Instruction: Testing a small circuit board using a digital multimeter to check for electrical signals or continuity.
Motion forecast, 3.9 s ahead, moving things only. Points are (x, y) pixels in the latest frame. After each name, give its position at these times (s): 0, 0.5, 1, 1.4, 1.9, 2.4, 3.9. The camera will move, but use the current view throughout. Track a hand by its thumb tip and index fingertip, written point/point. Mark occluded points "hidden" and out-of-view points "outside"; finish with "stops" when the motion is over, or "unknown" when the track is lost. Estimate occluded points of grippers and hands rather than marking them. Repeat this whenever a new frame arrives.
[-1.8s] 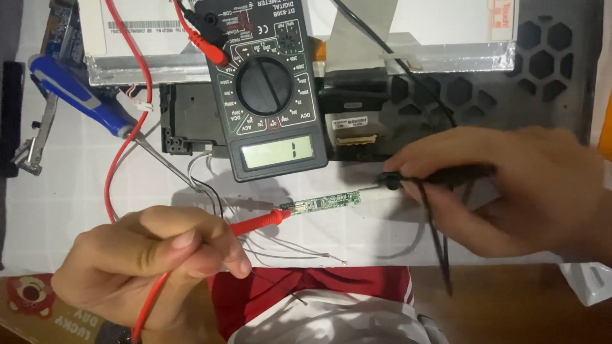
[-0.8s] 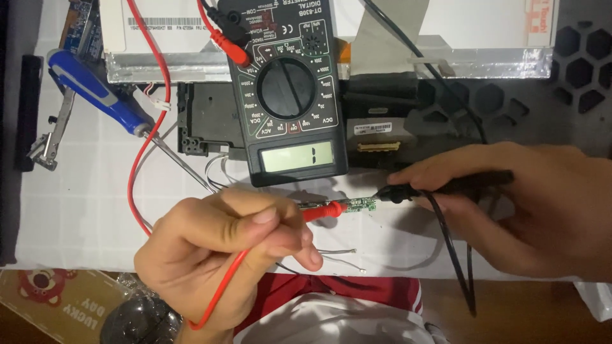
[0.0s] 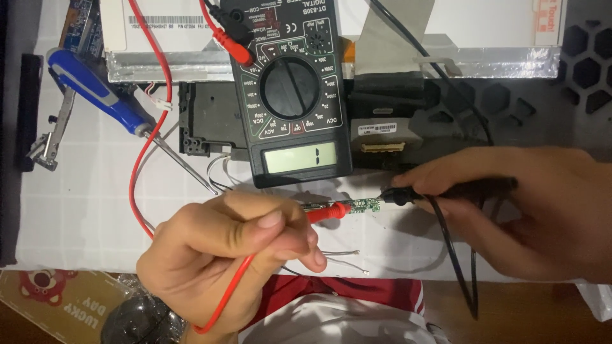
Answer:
red multimeter probe: (310, 216) (324, 220) (329, 223) (320, 217) (316, 214) (317, 212) hidden
left hand: (298, 245)/(285, 221) (286, 248)/(319, 258) (297, 257)/(326, 269) (312, 259)/(301, 229) (309, 247)/(295, 223) (305, 244)/(289, 217) (304, 280)/(341, 210)
right hand: (446, 201)/(421, 164) (444, 202)/(418, 186) (442, 205)/(420, 188) (441, 203)/(418, 188) (439, 203)/(417, 189) (438, 203)/(417, 186) (438, 203)/(423, 192)

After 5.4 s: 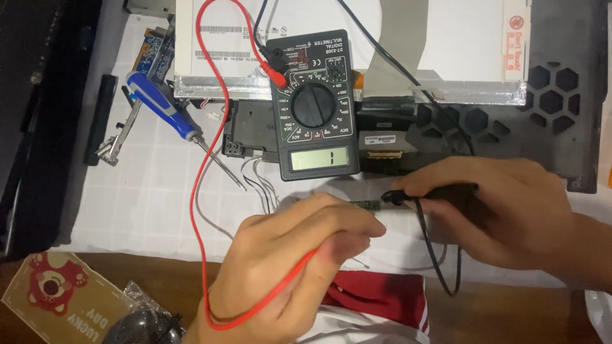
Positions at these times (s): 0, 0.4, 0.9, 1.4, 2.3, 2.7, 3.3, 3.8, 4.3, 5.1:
red multimeter probe: hidden hidden (287, 212) (261, 213) (258, 211) (257, 211) (272, 215) stops
black multimeter probe: (428, 193) (426, 193) (428, 195) (444, 196) (393, 208) (400, 202) (394, 201) (394, 200) (394, 201) (400, 198)
left hand: (347, 230)/(373, 238) (336, 222)/(361, 241) (246, 200)/(299, 217) (233, 205)/(286, 213) (235, 206)/(291, 199) (234, 207)/(291, 194) (249, 216)/(307, 201) (249, 215)/(306, 201) (252, 213)/(309, 199) (248, 209)/(305, 198)
right hand: (429, 200)/(410, 186) (428, 202)/(412, 184) (428, 207)/(411, 187) (446, 201)/(419, 191) (400, 216)/(385, 199) (399, 215)/(390, 192) (402, 210)/(389, 192) (405, 210)/(389, 193) (404, 210)/(389, 191) (403, 208)/(391, 188)

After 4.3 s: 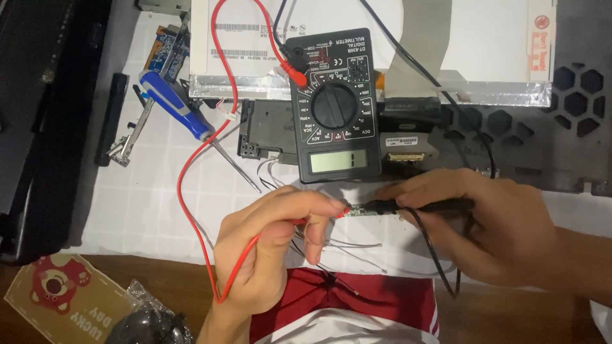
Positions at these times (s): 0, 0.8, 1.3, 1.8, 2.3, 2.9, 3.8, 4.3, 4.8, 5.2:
left hand: (280, 221)/(335, 205) (276, 218)/(330, 204) (277, 220)/(332, 210) (283, 219)/(336, 206) (285, 216)/(335, 202) (285, 214)/(332, 197) (279, 210)/(327, 192) stops

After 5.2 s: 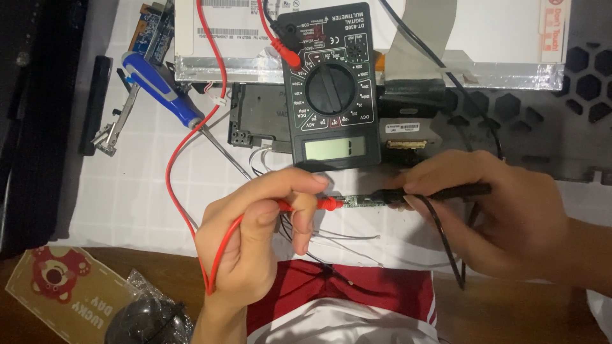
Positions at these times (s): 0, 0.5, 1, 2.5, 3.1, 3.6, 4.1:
red multimeter probe: (288, 204) (288, 205) (288, 205) (278, 210) (280, 198) (275, 193) (288, 198)
left hand: (268, 199)/(321, 180) (268, 199)/(321, 180) (269, 200)/(320, 180) (253, 210)/(310, 190) (253, 189)/(304, 175) (242, 177)/(291, 161) (262, 186)/(310, 175)

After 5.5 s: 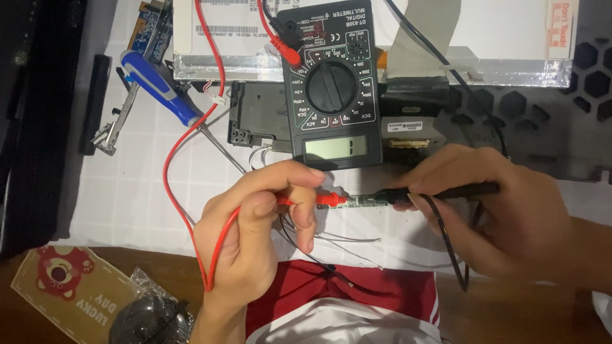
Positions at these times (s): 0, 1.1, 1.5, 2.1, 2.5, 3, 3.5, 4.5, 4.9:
red multimeter probe: (291, 200) (298, 208) (300, 208) (306, 204) (295, 205) (289, 201) (287, 201) (292, 202) (322, 200)
black multimeter probe: (433, 192) (433, 194) (429, 194) (523, 158) (510, 170) (465, 181) (462, 184) (460, 198) (459, 203)
left hand: (266, 191)/(315, 178) (277, 208)/(331, 188) (278, 202)/(331, 188) (272, 205)/(320, 186) (246, 193)/(287, 181) (252, 199)/(304, 180) (257, 199)/(304, 178) (261, 200)/(308, 179) (299, 193)/(347, 179)
right hand: (431, 200)/(418, 181) (428, 201)/(419, 183) (429, 206)/(416, 184) (514, 149)/(475, 151) (504, 177)/(494, 157) (477, 187)/(452, 169) (470, 192)/(442, 171) (461, 209)/(440, 187) (460, 214)/(437, 192)

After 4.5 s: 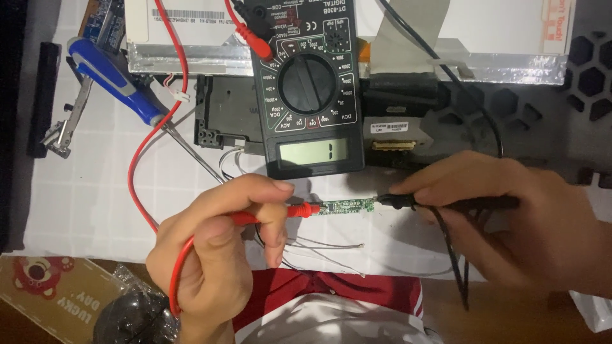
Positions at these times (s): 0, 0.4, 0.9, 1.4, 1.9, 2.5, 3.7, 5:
red multimeter probe: (260, 215) (292, 215) (289, 210) (282, 212) (282, 212) (273, 209) stops
left hand: (219, 217)/(281, 186) (261, 211)/(322, 187) (262, 209)/(319, 190) (252, 210)/(312, 190) (256, 210)/(312, 188) (239, 198)/(296, 176) (234, 204)/(292, 178) (239, 205)/(297, 179)
right hand: (445, 213)/(424, 190) (444, 217)/(421, 194) (442, 216)/(417, 201) (446, 215)/(417, 202) (447, 215)/(417, 202) (446, 214)/(421, 196) stops

